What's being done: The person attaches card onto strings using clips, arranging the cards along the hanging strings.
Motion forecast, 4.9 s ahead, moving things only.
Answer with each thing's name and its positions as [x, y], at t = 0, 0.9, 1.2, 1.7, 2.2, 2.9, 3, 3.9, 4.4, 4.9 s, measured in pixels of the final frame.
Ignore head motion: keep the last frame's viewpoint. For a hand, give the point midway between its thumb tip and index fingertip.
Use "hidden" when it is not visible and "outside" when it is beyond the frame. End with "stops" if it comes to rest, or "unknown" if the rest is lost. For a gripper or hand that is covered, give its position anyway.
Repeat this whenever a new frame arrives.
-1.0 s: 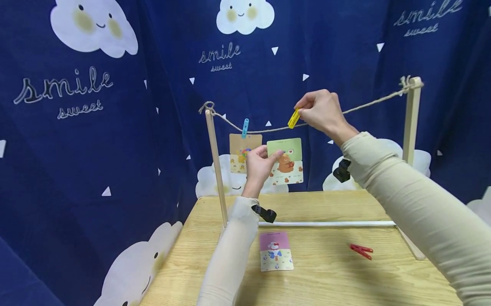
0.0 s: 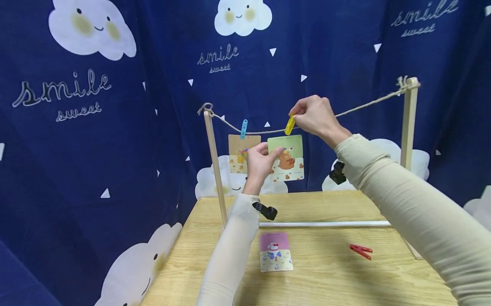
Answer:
left hand: [284, 146] [285, 145] [285, 145] [286, 146] [285, 148] [279, 160] [279, 161] [279, 174] [277, 184] [276, 199]
right hand: [297, 117] [295, 120] [295, 120] [294, 121] [294, 122] [292, 121] [292, 121] [305, 120] [312, 138] [325, 166]

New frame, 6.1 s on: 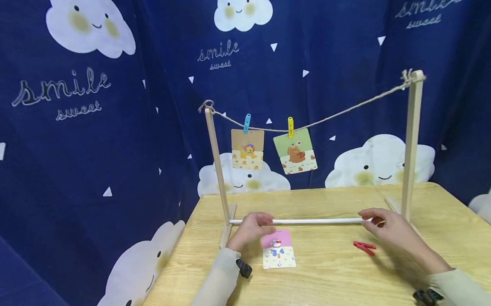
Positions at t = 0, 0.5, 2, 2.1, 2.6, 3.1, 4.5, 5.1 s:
left hand: [276, 224] [275, 228] [275, 239] [275, 239] [276, 240] [276, 240] [276, 238] [278, 233]
right hand: [361, 219] [364, 227] [367, 247] [368, 247] stops

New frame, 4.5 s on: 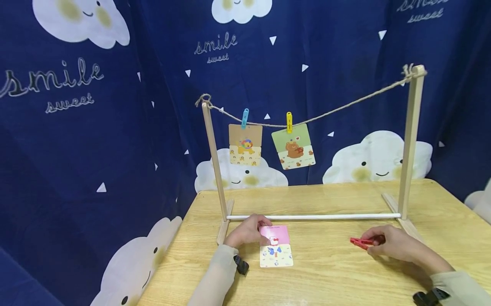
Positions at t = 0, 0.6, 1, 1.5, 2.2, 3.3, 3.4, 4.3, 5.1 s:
pink Hello Kitty card: [275, 247] [277, 246] [279, 245] [282, 241] [284, 238] [285, 231] [285, 230] [291, 224] [302, 212]
red clothespin: [361, 243] [362, 243] [362, 243] [361, 242] [361, 242] [363, 217] [363, 214] [373, 202] [373, 187]
left hand: [273, 235] [275, 230] [277, 228] [280, 225] [282, 223] [283, 218] [283, 217] [287, 211] [296, 201]
right hand: [366, 246] [366, 247] [365, 245] [365, 245] [365, 243] [369, 216] [370, 214] [381, 201] [382, 182]

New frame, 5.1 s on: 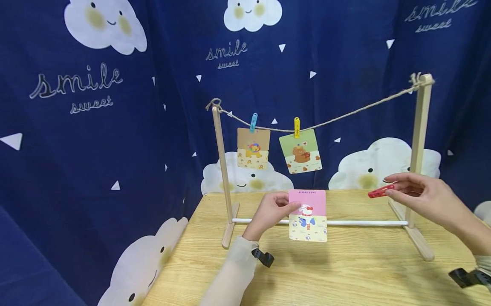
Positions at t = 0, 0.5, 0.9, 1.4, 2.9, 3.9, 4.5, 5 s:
pink Hello Kitty card: [308, 216] [318, 207] [326, 198] [338, 191] [356, 161] [360, 149] [359, 145] [359, 143]
red clothespin: [380, 192] [386, 170] [386, 150] [379, 130] [358, 97] [355, 106] [355, 110] [355, 112]
left hand: [302, 204] [312, 197] [320, 189] [330, 181] [347, 153] [351, 142] [350, 139] [349, 137]
right hand: [388, 188] [393, 166] [390, 143] [381, 124] [363, 89] [361, 96] [358, 100] [357, 102]

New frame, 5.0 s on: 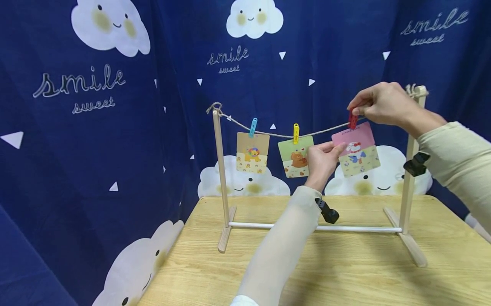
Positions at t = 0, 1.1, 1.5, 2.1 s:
left hand: [346, 143] [348, 145] [345, 153] [340, 166]

